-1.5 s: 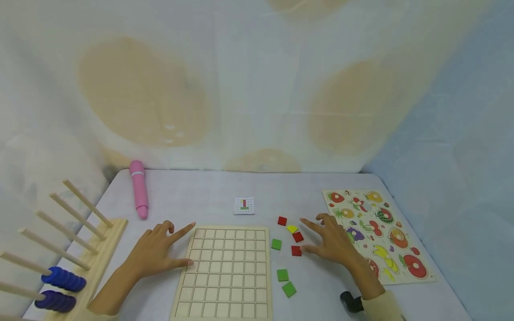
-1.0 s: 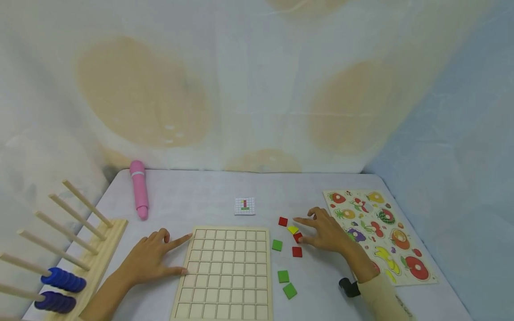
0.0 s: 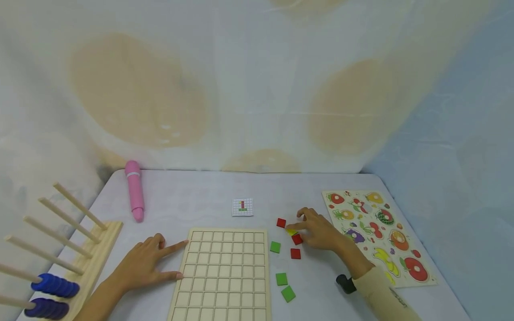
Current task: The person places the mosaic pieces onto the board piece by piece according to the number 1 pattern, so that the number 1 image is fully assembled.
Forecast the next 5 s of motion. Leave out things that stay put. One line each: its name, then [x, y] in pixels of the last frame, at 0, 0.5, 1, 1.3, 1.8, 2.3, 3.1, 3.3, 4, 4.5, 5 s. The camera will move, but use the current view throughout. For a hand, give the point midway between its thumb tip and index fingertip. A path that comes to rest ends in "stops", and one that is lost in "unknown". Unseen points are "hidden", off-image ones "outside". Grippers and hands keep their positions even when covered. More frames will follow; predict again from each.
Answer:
yellow mosaic tile: [292, 231] [304, 235] [306, 239] [306, 238] [308, 238] [303, 235] [253, 241] [244, 242] [220, 245] [216, 246] [216, 247]
right hand: [295, 231] [310, 233] [310, 233] [307, 237] [311, 238] [306, 236] [256, 241] [248, 241] [224, 245] stops

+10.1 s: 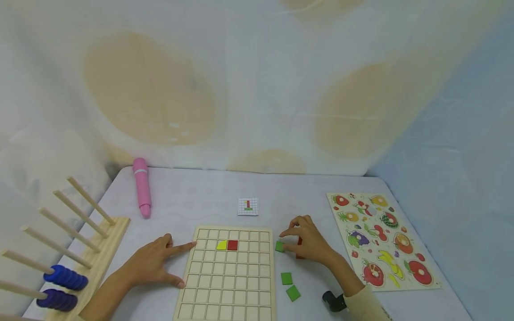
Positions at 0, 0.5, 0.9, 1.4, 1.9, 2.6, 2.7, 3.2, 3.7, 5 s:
red mosaic tile: [300, 241] [300, 241] [303, 243] [306, 246] [303, 244] [269, 250] [264, 249] [241, 252] [231, 256] [231, 257]
right hand: [283, 242] [305, 241] [308, 242] [307, 247] [303, 247] [272, 251] [267, 252] [242, 252] [234, 255] [284, 253]

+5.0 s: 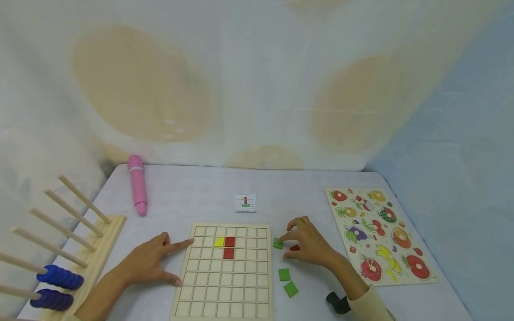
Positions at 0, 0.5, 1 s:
right hand: [282, 249] [296, 252] [297, 255]

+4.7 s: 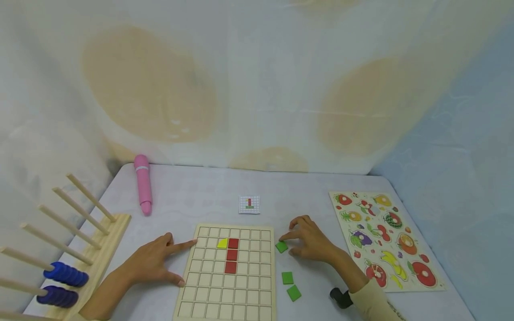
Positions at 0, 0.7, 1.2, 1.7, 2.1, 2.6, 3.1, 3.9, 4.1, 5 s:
green mosaic tile: [282, 247] [286, 246] [279, 255] [258, 264] [235, 273] [217, 279] stops
right hand: [286, 246] [289, 247] [282, 257] [261, 266] [240, 273] [224, 279] [222, 279] [279, 274] [283, 277] [289, 279]

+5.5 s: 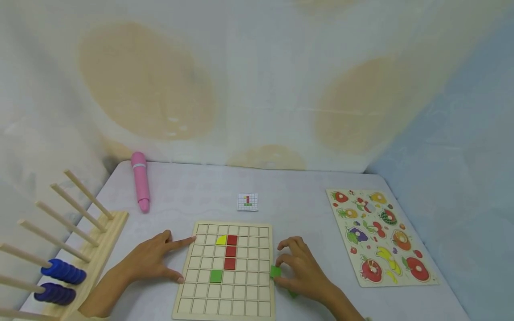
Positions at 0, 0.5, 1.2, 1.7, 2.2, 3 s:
green mosaic tile: [275, 272] [249, 277] [229, 276] stops
right hand: [277, 275] [251, 278] [231, 276] [235, 277] [266, 279] [294, 294]

